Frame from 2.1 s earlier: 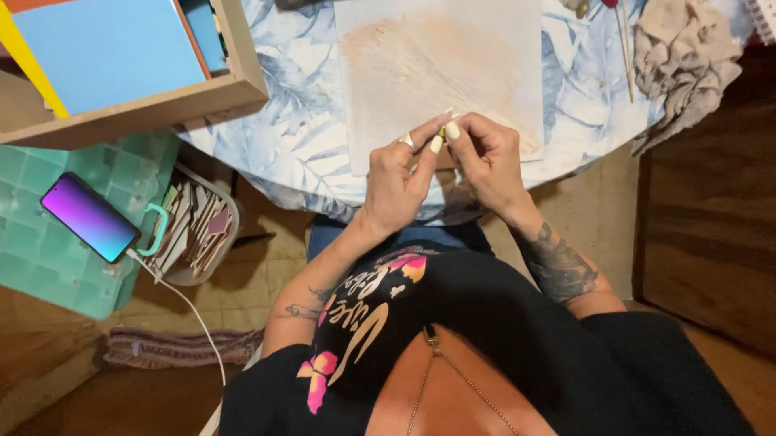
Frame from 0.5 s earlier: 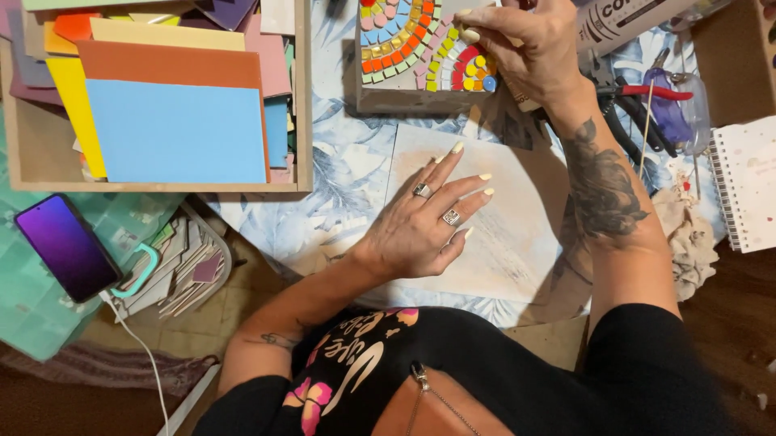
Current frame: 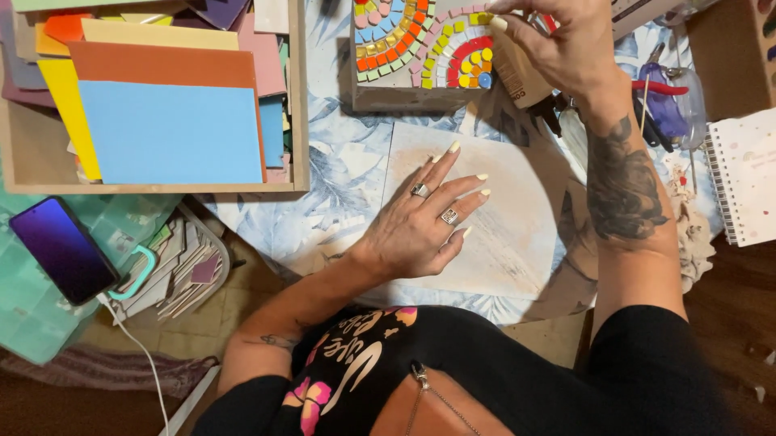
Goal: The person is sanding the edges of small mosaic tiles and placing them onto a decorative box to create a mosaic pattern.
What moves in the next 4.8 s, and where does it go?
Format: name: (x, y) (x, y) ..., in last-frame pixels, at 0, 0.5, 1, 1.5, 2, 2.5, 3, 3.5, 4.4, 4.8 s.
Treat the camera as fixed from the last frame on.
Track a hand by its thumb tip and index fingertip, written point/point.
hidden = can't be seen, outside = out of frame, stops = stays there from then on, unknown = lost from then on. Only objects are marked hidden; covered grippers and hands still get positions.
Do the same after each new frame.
small yellow-green mosaic tile: (489, 18) (475, 21) (475, 20) (468, 27) (500, 136) (533, 246) (500, 276) (494, 279) hidden hidden
left hand: (460, 229)/(481, 197) (459, 230)/(478, 200) (460, 231)/(477, 199) (458, 231)/(475, 201) (527, 271)/(563, 271) outside (491, 290)/(509, 273) (480, 286)/(496, 276) (464, 341)/(467, 288) (462, 350)/(471, 289)
right hand: (496, 21)/(499, 7) (482, 28)/(486, 10) (480, 25)/(489, 15) (467, 28)/(487, 19) (531, 42)/(540, 42) (537, 235)/(552, 236) (508, 262)/(521, 258) (520, 281)/(493, 278) (434, 189)/(441, 190) (519, 293)/(528, 299)

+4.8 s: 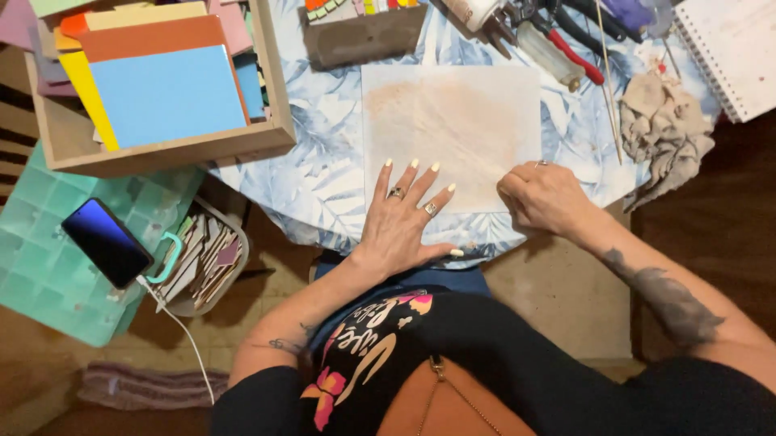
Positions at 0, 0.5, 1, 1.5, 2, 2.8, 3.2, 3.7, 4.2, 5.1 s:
small yellow-green mosaic tile: hidden hidden hidden hidden hidden (464, 161) (466, 166) (457, 171) (457, 179) hidden
left hand: (457, 251)/(453, 190) (460, 253)/(451, 191) (458, 253)/(453, 188) (460, 257)/(451, 188) (462, 255)/(453, 188) (463, 181)/(460, 152) (457, 175)/(458, 164) (455, 181)/(454, 166) (454, 190)/(455, 175) (450, 244)/(444, 197)
right hand: (504, 193)/(515, 196) (459, 155)/(470, 155) (399, 103)/(408, 110) (465, 158)/(472, 158) (530, 204)/(538, 202) (467, 151)/(464, 176) (468, 158)/(465, 190) (462, 161)/(466, 194) (458, 171)/(461, 189) (453, 156)/(470, 161)

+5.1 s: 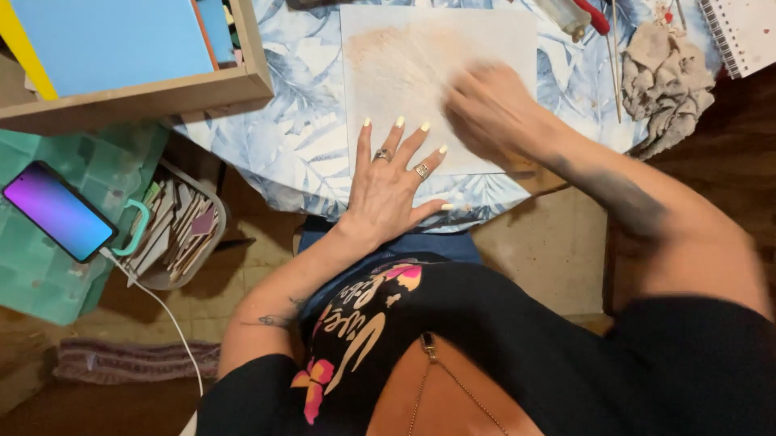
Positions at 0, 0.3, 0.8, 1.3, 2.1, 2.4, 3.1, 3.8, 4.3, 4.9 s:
left hand: (446, 204)/(440, 153) (461, 187)/(449, 145) (457, 157)/(458, 138) (451, 156)/(456, 139) (448, 166)/(459, 145) (452, 190)/(458, 152) (449, 223)/(451, 156) (448, 226)/(455, 159) (458, 161)/(456, 135) (456, 158)/(460, 139)
right hand: (449, 107)/(468, 113) (511, 152)/(516, 155) (469, 139)/(462, 171) (460, 141)/(454, 168) (458, 148)/(457, 173) (485, 153)/(498, 158) (473, 131)/(486, 136) (504, 151)/(516, 148) (469, 141)/(462, 168) (467, 147)/(468, 183)

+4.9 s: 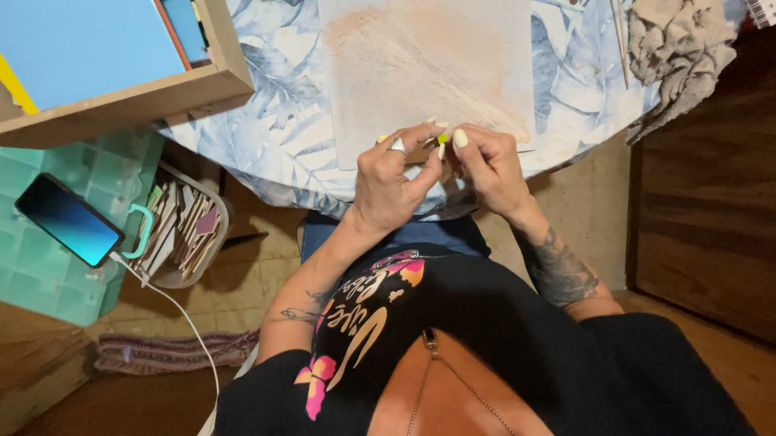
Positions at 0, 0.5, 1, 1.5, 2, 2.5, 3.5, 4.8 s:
left hand: (438, 148)/(440, 127) (436, 150)/(438, 133) (440, 166)/(434, 136) (453, 197)/(443, 143) (454, 213)/(443, 140) (450, 210)/(440, 140) (454, 168)/(446, 123) (437, 146)/(439, 102)
right hand: (450, 135)/(455, 172) (456, 127)/(448, 160) (446, 139)/(452, 157) (425, 76)/(438, 87) (502, 128)/(519, 146) (443, 97)/(460, 99) (483, 135)/(487, 149) (449, 100)/(455, 108)

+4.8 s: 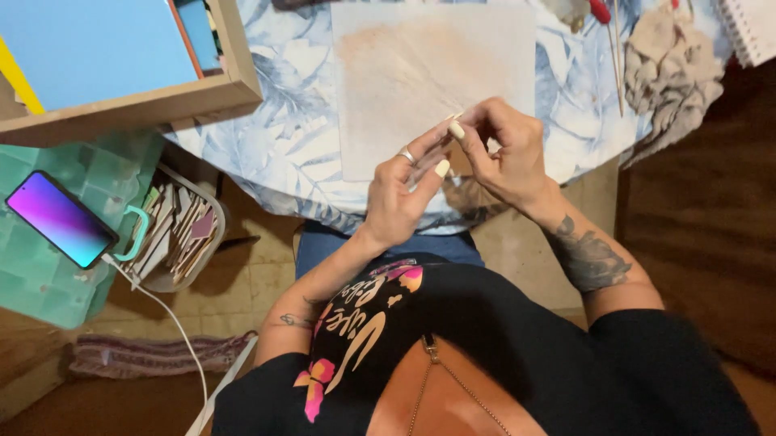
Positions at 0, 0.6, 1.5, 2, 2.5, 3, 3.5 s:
left hand: (446, 165)/(449, 122) (400, 77)/(385, 13) (393, 95)/(403, 63) (394, 100)/(404, 68) (394, 98)/(403, 71) stops
right hand: (459, 121)/(464, 128) outside outside outside outside outside outside

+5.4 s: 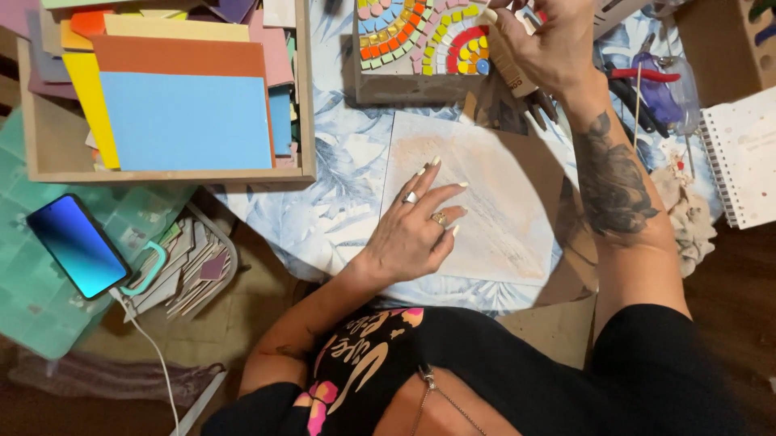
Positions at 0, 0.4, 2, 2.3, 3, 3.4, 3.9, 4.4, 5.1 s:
small yellow-green mosaic tile: (481, 18) (478, 17) hidden hidden hidden (476, 181) (489, 227) (492, 256) hidden
left hand: (451, 228)/(462, 212) (446, 226)/(460, 214) (446, 226)/(457, 213) (445, 228)/(457, 214) (445, 227)/(459, 209) (460, 201)/(465, 169) (477, 238)/(490, 224) (481, 261)/(497, 249) (473, 323)/(471, 266)

